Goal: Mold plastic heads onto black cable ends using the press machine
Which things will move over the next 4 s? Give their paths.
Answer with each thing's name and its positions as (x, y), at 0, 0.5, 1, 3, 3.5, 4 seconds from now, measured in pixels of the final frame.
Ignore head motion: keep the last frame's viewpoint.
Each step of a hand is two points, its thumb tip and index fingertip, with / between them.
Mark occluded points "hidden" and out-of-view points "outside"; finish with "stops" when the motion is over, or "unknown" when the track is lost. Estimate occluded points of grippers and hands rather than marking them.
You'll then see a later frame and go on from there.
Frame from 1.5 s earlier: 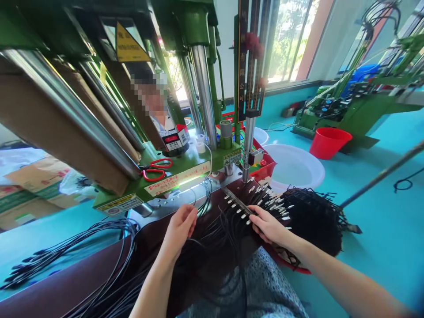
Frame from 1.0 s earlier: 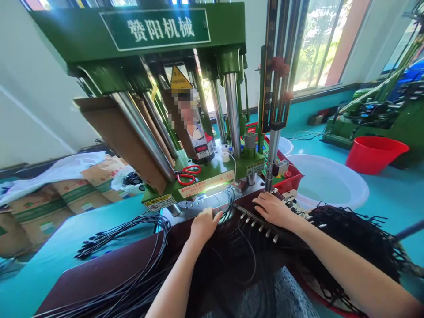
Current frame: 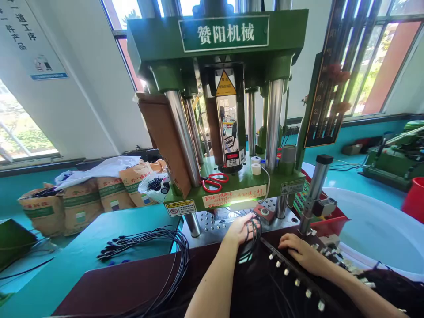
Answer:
slotted metal jig bar: hidden hidden hidden hidden (246, 212) (261, 227)
bunch of black cables with molded heads: (252, 235) (253, 233) (251, 229) (251, 230) (138, 268) (123, 245)
left hand: (252, 213)/(254, 216) (251, 214)/(255, 218) (251, 215)/(255, 218) (252, 219)/(255, 225) (136, 273)/(134, 295) (126, 230)/(122, 236)

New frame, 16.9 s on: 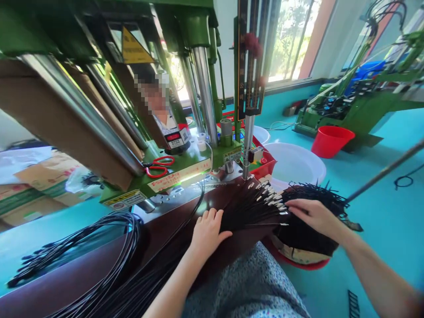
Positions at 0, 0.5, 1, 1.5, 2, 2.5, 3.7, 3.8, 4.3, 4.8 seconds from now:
bunch of black cables with metal tips: hidden hidden hidden hidden (226, 213) (243, 212) (242, 215) (242, 215) (239, 216) (260, 205)
left hand: (228, 229)/(223, 212) (225, 225)/(222, 214) (226, 225)/(222, 214) (225, 226)/(222, 213) (219, 215)/(220, 215) (225, 227)/(228, 226) (221, 220)/(222, 219) (221, 219)/(222, 218) (215, 225)/(225, 218) (257, 202)/(255, 208)
right hand: (293, 207)/(288, 206) (301, 224)/(303, 227) (303, 223)/(310, 227) (297, 225)/(297, 228) (291, 232)/(295, 240) (258, 189)/(251, 185) (258, 208)/(248, 211) (257, 207)/(247, 210) (255, 202)/(246, 197) (266, 191)/(254, 187)

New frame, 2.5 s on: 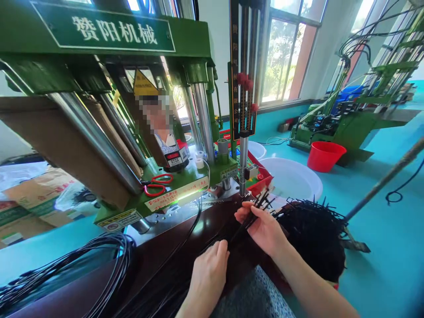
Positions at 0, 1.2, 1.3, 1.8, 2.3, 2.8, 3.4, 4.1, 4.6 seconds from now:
bunch of black cables with metal tips: (238, 232) (238, 236) (238, 236) (235, 237) (255, 225) (268, 222) (265, 221) (253, 254) (242, 261)
left hand: (220, 250)/(224, 249) (216, 241)/(218, 240) (216, 240)/(218, 240) (210, 248)/(221, 239) (252, 222)/(251, 228) (268, 216)/(267, 222) (270, 211)/(265, 217) (259, 244)/(262, 248) (239, 240)/(246, 247)
right hand: (253, 208)/(246, 204) (254, 227)/(245, 231) (253, 226)/(243, 230) (251, 221)/(242, 216) (260, 210)/(249, 206) (269, 207)/(256, 201) (278, 205)/(279, 207) (251, 230)/(237, 230) (219, 250)/(206, 241)

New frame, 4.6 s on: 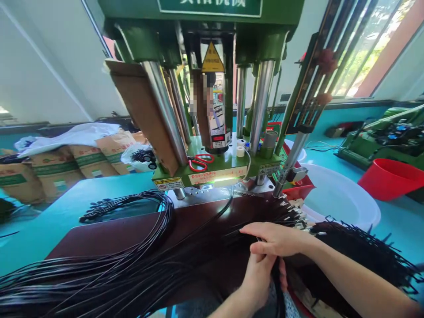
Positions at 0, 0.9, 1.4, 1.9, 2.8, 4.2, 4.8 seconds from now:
bunch of black cables with metal tips: (273, 265) (256, 251) (262, 249) (261, 248) (256, 261) (260, 268) (258, 265)
left hand: (275, 243)/(278, 252) (269, 236)/(263, 244) (277, 239)/(268, 245) (273, 237)/(266, 239) (254, 224)/(252, 231) (258, 223)/(253, 234) (250, 220)/(247, 233)
right hand: (252, 244)/(238, 230) (277, 229)/(269, 222) (277, 234)/(271, 220) (279, 233)/(271, 220) (279, 234)/(271, 221) (276, 239)/(266, 227) (277, 239)/(267, 228)

